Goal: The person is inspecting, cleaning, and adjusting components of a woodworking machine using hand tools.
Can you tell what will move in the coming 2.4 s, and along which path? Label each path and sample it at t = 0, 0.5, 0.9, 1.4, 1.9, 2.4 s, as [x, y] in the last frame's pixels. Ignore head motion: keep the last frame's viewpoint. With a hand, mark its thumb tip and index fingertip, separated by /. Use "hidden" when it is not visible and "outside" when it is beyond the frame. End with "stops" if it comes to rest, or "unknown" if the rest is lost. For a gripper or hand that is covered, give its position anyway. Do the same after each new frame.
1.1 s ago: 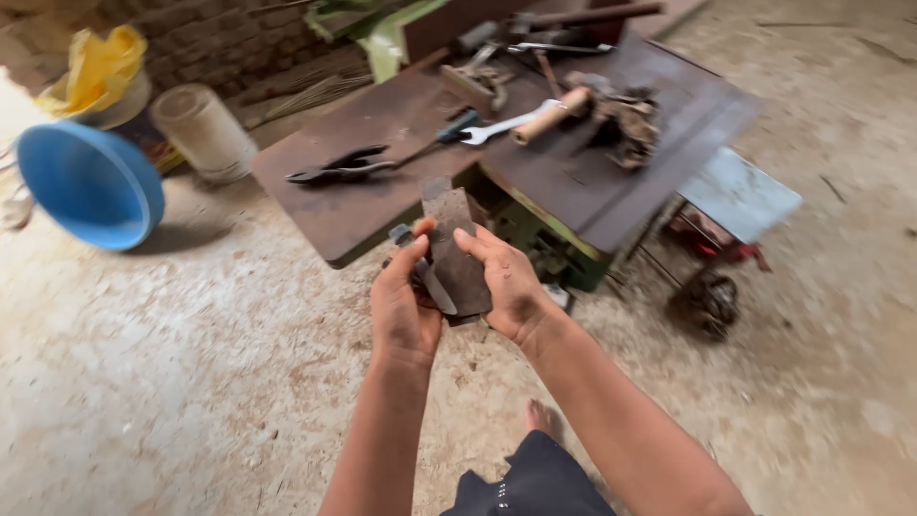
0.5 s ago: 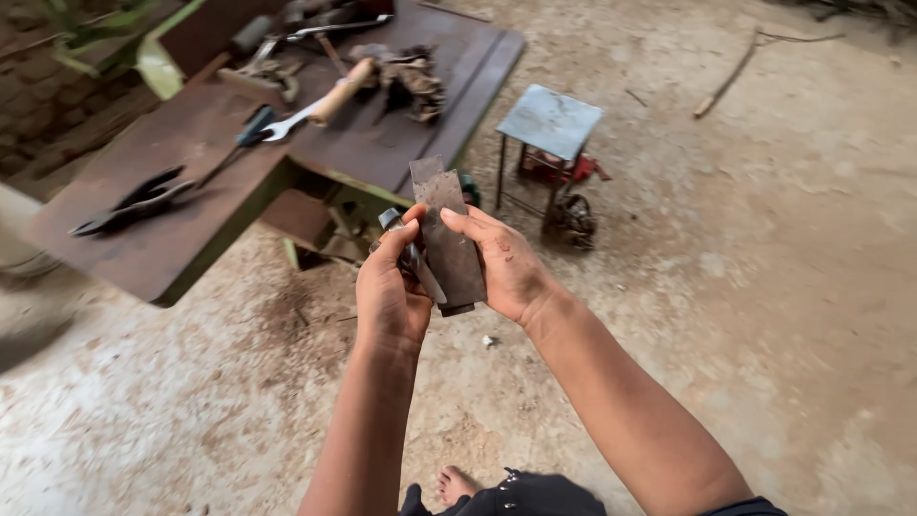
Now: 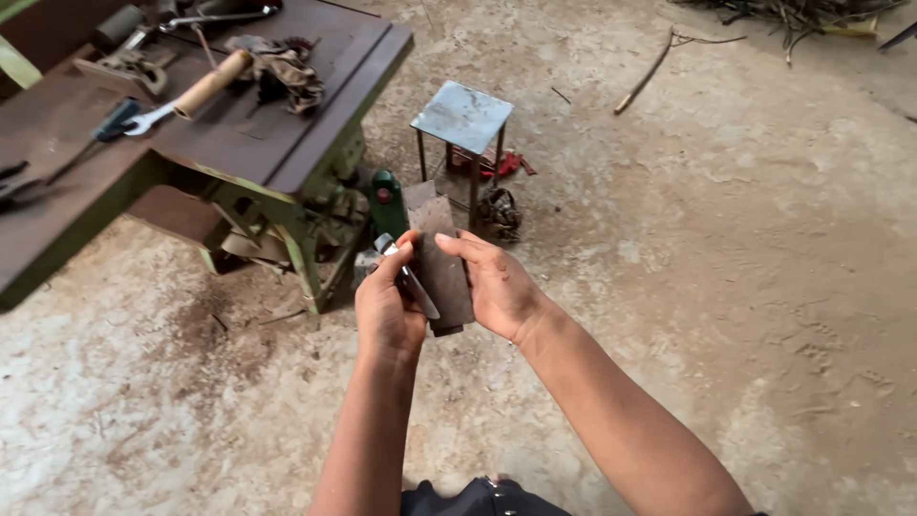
bunch of flat rusty metal plates and a bolt: [436, 262] [436, 287] [415, 284] [412, 299] [414, 293] [398, 300]
left hand: [402, 247]/[412, 235] [418, 271]/[416, 257] [404, 269]/[403, 259] [405, 287]/[404, 280] [407, 284]/[406, 280] [393, 293]/[393, 289]
right hand: [446, 237]/[428, 232] [454, 252]/[432, 252] [419, 264]/[410, 261] [419, 291]/[414, 284] [427, 289]/[415, 279] [411, 297]/[403, 291]

